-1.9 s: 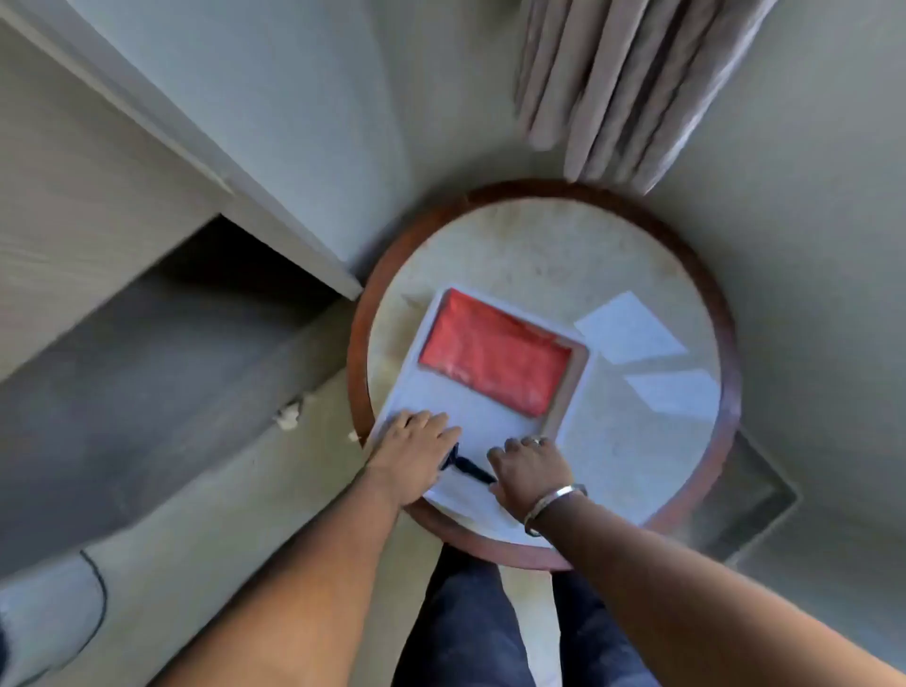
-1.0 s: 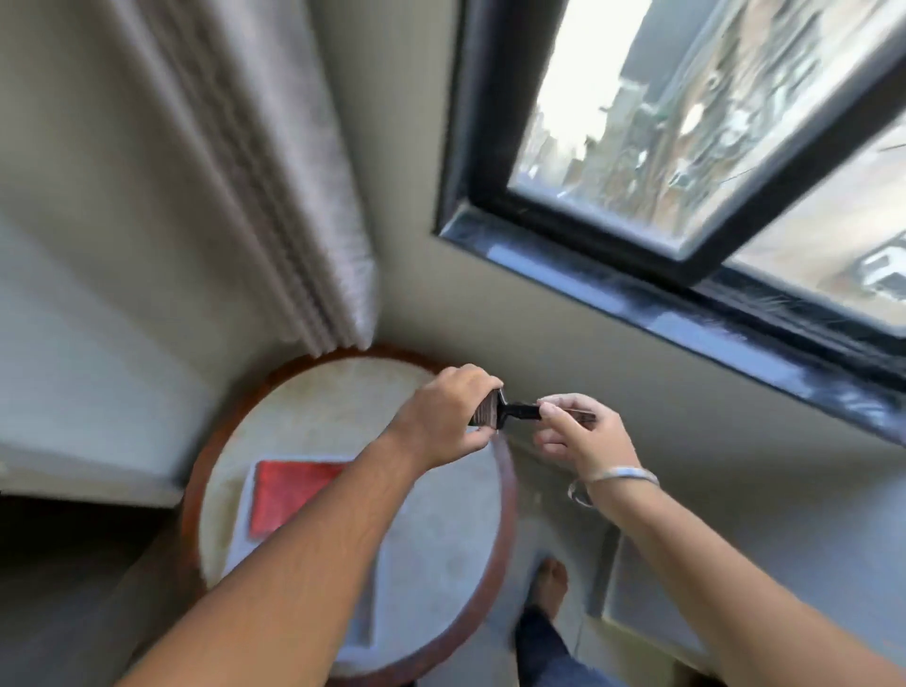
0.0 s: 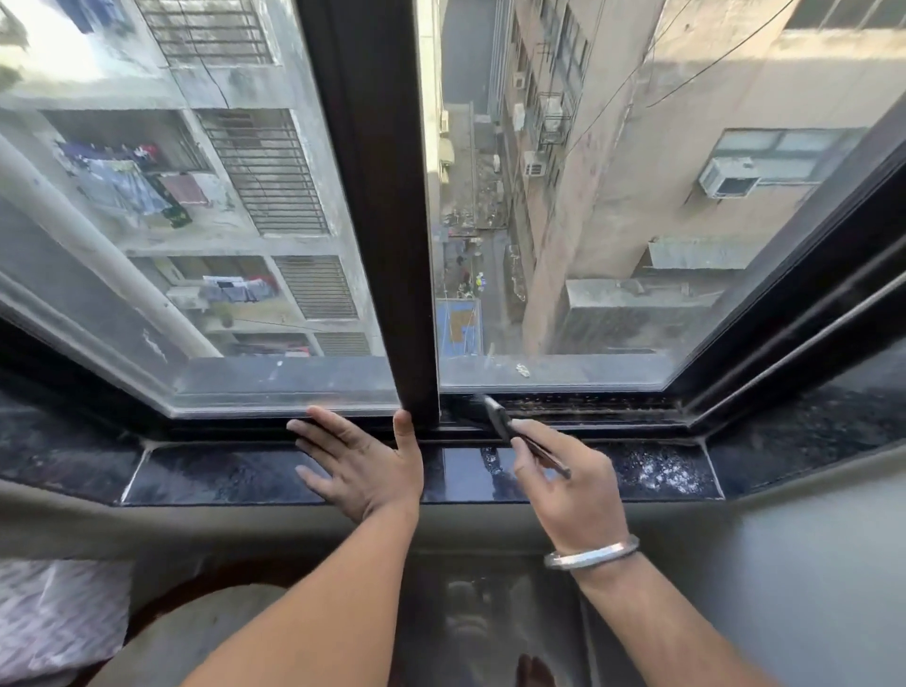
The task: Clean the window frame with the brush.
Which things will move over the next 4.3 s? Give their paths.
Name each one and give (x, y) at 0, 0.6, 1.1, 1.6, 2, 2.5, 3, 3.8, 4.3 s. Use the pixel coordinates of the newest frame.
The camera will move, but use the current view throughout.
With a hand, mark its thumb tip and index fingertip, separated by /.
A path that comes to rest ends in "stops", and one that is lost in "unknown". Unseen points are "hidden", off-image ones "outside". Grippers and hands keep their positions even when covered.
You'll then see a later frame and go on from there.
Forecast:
black-handled paintbrush: (512, 429) (489, 447) (700, 433) (479, 453) (701, 438) (535, 437) (570, 451) (679, 447) (702, 448)
right hand: (520, 447)/(516, 423) (499, 476)/(494, 448) (704, 460)/(698, 433) (484, 486)/(469, 470) (708, 447)/(696, 430) (538, 454)/(536, 444) (570, 466)/(572, 449) (680, 467)/(679, 444) (697, 462)/(705, 435)

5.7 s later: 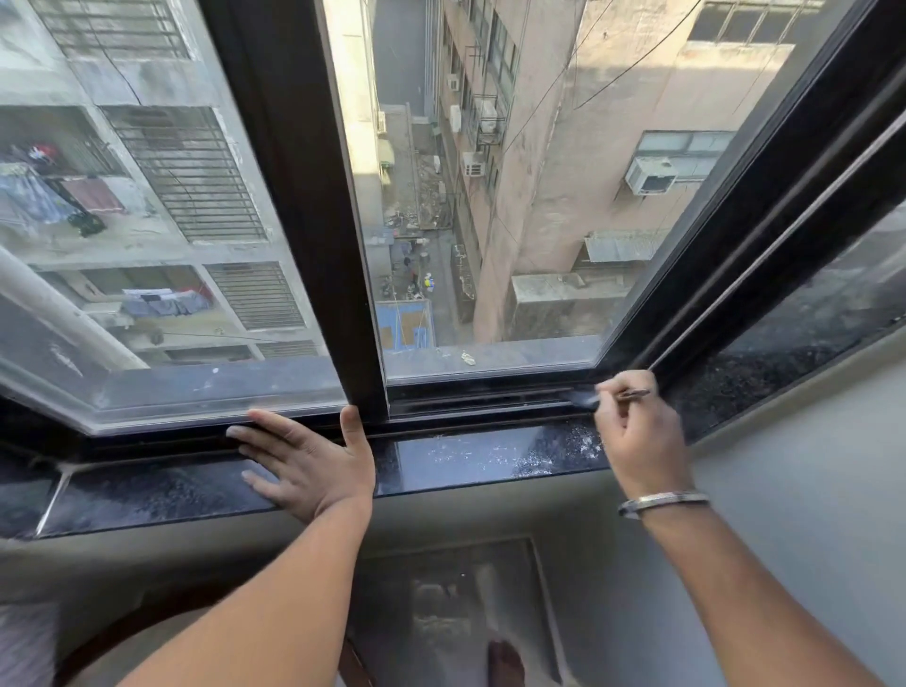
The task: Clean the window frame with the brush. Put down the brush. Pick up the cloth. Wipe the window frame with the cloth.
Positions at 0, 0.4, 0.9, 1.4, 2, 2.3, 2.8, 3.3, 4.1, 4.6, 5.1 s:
black-handled paintbrush: (606, 398) (626, 423) (430, 478) (178, 487) (171, 485) stops
red cloth: hidden hidden hidden outside outside outside outside (336, 636) (400, 459) (600, 444) (489, 455)
left hand: (344, 403)/(254, 417) (344, 404)/(256, 416) (358, 534)/(334, 427) (148, 515)/(141, 452) outside outside outside (263, 636)/(272, 618) (263, 434)/(183, 425) (351, 424)/(267, 414) (348, 423)/(268, 410)
right hand: (605, 394)/(607, 388) (626, 423)/(624, 412) (446, 479)/(430, 473) (222, 485)/(226, 478) outside outside outside (368, 641)/(374, 608) (355, 519)/(336, 466) (567, 467)/(580, 435) (461, 493)/(460, 446)

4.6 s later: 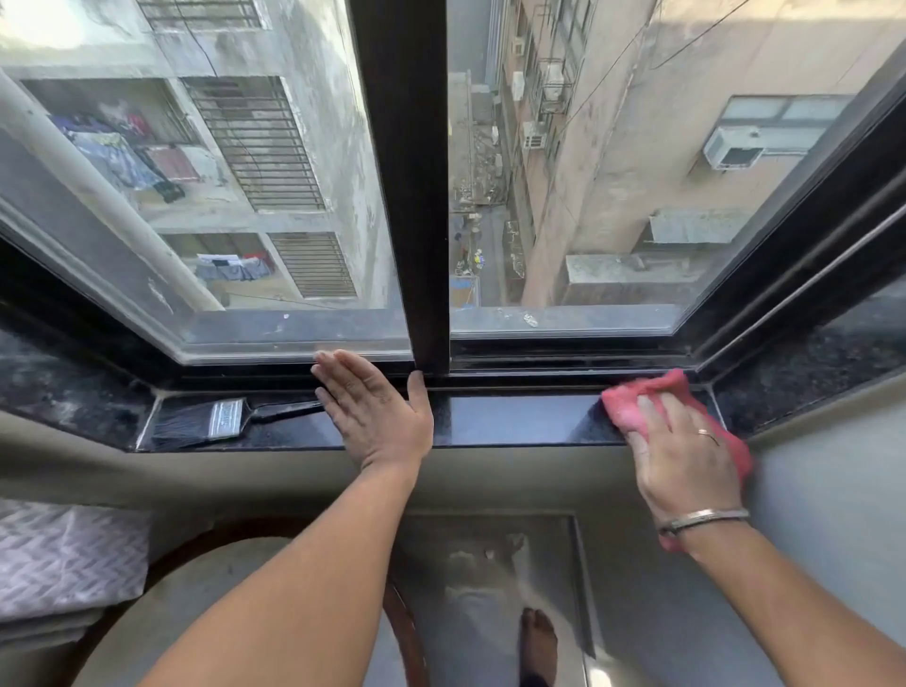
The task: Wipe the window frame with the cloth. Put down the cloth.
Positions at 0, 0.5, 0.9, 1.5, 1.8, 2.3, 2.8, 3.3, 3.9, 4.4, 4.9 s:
red cloth: (671, 418) (548, 418) (675, 431) (699, 454) (684, 419) (658, 441) (691, 415) (629, 413) (608, 427) (596, 439) (440, 473)
left hand: (412, 376)/(334, 358) (409, 374)/(335, 354) (411, 376)/(336, 354) (497, 408)/(506, 354) (488, 409)/(497, 350) (488, 409)/(494, 350) (487, 411)/(492, 351) (484, 410)/(491, 350) (484, 412)/(493, 352) (585, 422)/(558, 404) (369, 428)/(372, 424)
right hand: (633, 437)/(649, 407) (518, 453)/(518, 407) (657, 426)/(685, 396) (708, 476)/(715, 428) (650, 429)/(678, 403) (650, 451)/(653, 417) (676, 424)/(707, 392) (598, 427)/(613, 400) (584, 454)/(585, 416) (607, 479)/(615, 397) (490, 496)/(479, 478)

